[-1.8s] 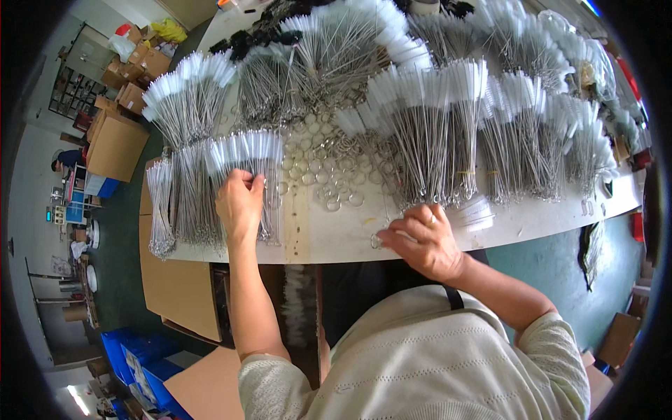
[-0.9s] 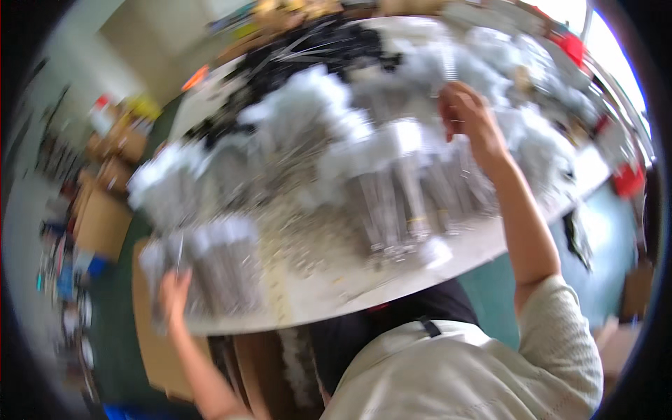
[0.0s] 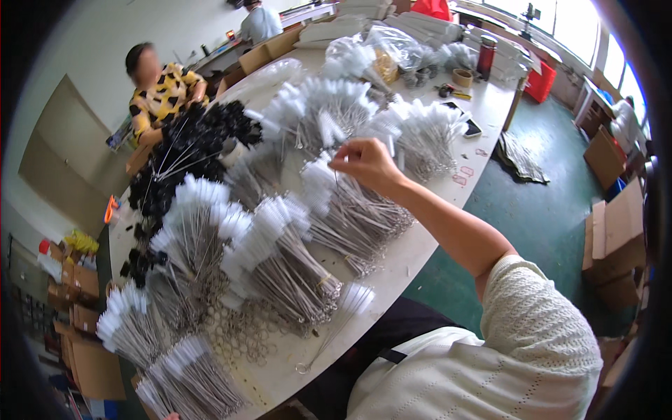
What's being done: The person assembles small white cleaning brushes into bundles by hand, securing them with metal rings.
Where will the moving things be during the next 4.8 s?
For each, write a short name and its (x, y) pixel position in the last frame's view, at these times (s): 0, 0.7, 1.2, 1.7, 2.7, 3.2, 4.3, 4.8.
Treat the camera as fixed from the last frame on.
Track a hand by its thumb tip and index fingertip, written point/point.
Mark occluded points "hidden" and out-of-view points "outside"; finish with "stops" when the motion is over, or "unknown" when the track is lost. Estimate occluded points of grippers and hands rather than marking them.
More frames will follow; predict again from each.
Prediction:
bunch of white wire brushes: (336, 147) (434, 117) (435, 86) (333, 114) (323, 354) (337, 308) (444, 220) (353, 310)
thin white wire brushes: (176, 397) (222, 362) (219, 360) (177, 356) hidden hidden hidden hidden
left hand: outside/(177, 415) (234, 367)/(240, 365) (222, 366)/(241, 371) (201, 368)/(211, 362) (316, 335)/(307, 336) (298, 347)/(252, 331) (293, 372)/(278, 371) (302, 367)/(291, 367)
right hand: (335, 166)/(340, 162) (429, 123)/(434, 122) (429, 100)/(432, 99) (333, 129)/(323, 141) (299, 306)/(283, 318) (337, 308)/(328, 310) (413, 261)/(409, 258) (328, 361)/(323, 359)

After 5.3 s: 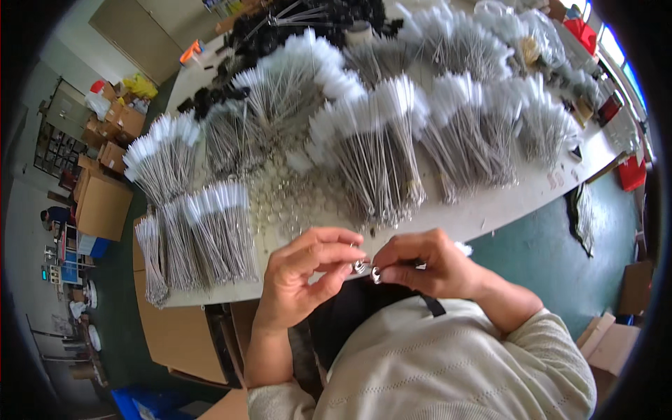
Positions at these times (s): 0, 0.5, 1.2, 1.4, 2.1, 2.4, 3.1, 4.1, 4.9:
white brush bundle on metal ring: (394, 269) (397, 230) (408, 220) (390, 225) (383, 255) (364, 255) (298, 305) (240, 358) (271, 368)
left hand: (346, 266)/(358, 254) (361, 272)/(353, 245) (354, 251)/(359, 230) (340, 233)/(347, 234) (340, 234)/(340, 231) (330, 229)/(339, 233) (306, 241)/(326, 242) (343, 328)/(333, 309) (311, 328)/(303, 330)
right hand: (385, 278)/(379, 269) (384, 253)/(371, 262) (382, 256)/(371, 253) (374, 249)/(367, 250) (365, 241)/(355, 242) (361, 246)/(352, 249) (329, 269)/(332, 261) (360, 304)/(360, 312) (330, 275)/(330, 275)

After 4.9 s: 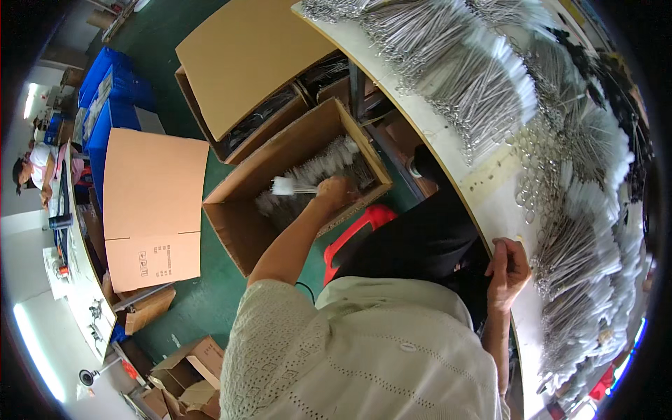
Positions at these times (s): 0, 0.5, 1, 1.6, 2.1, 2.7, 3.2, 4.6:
bundle of assorted white brushes: hidden hidden hidden outside (571, 65) (574, 95) hidden hidden
large white wire brushes: hidden hidden hidden hidden (619, 177) hidden (614, 203) (627, 314)
left hand: (359, 200)/(348, 190) (291, 219)/(284, 223) (523, 9)/outside outside (574, 86)/(563, 78) (579, 102)/(579, 109) unknown
right hand: (500, 244)/(495, 242) (506, 243)/(501, 241) (570, 289)/(565, 288) (595, 281)/(590, 281) (616, 174)/(614, 177) unknown

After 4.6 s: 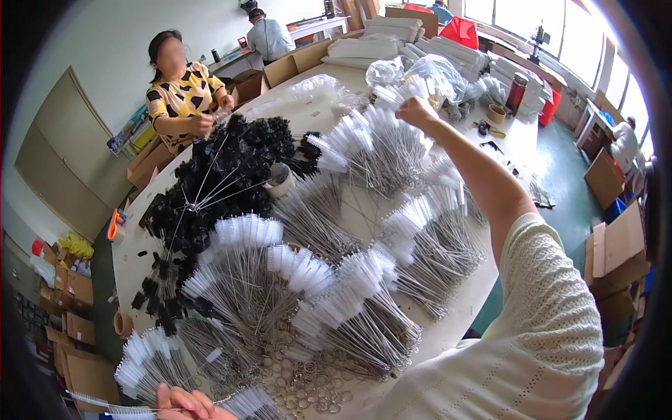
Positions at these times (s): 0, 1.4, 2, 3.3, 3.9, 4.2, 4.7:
bundle of assorted white brushes: (147, 412) (303, 328) outside outside (398, 389) (422, 355) (404, 363)
large white wire brushes: (404, 100) (326, 309) hidden hidden hidden hidden hidden
left hand: (155, 419)/(159, 383) (318, 327)/(311, 307) outside outside (397, 374)/(389, 375) (373, 382)/(373, 388) (425, 414)/(408, 356)
right hand: (392, 114)/(396, 117) (320, 354)/(293, 330) unknown

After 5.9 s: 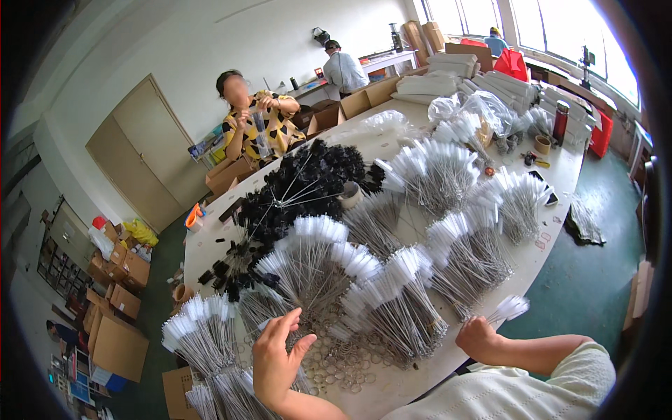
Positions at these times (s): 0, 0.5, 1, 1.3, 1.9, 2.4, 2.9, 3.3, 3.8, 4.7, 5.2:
bundle of assorted white brushes: (496, 317) (509, 316) (507, 303) (503, 296) (506, 298) (508, 304) (520, 294) (518, 298) (504, 309) (503, 308) (493, 319)
small metal ring: hidden hidden hidden hidden hidden hidden hidden hidden (321, 364) (322, 366) (336, 364)
right hand: (471, 340)/(472, 339) (472, 339)/(473, 336) (473, 335)/(474, 335) (471, 331)/(472, 332) (471, 331)/(473, 333) (473, 334)/(475, 336) (477, 328)/(475, 331) (476, 330)/(476, 332) (474, 333)/(475, 335) (472, 333)/(473, 334) (462, 340)/(463, 339)

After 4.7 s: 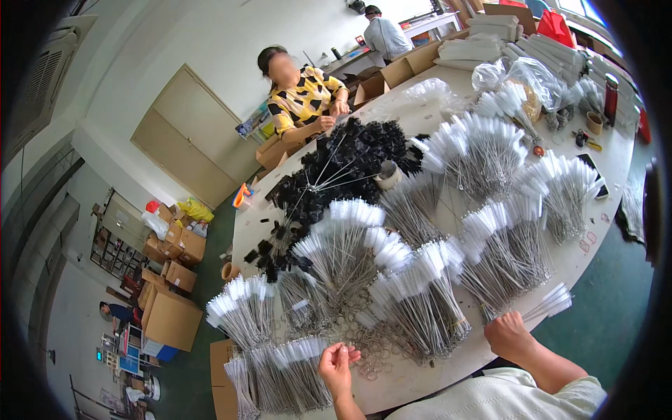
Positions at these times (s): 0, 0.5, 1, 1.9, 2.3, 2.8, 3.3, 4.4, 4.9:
bundle of assorted white brushes: (537, 311) (521, 324) (460, 335) (453, 343) (452, 346) (461, 334) (394, 376) (428, 371) (428, 371)
small metal ring: (348, 349) (357, 350) (413, 349) (402, 366) (407, 362) (393, 369) (377, 379) (392, 385) (392, 385)
left hand: (342, 348)/(343, 345) (354, 348)/(356, 341) (407, 345)/(410, 338) (399, 363)/(407, 354) (404, 360)/(405, 353) (390, 372)/(392, 359) (373, 382)/(364, 368) (309, 364)/(306, 368) (273, 377)/(269, 380)
right hand: (495, 337)/(497, 338) (479, 348)/(481, 346) (422, 357)/(419, 352) (414, 382)/(408, 378) (415, 379)/(410, 374) (420, 376)/(406, 373) (377, 378)/(380, 379) (391, 335)/(392, 329) (393, 314)/(399, 314)

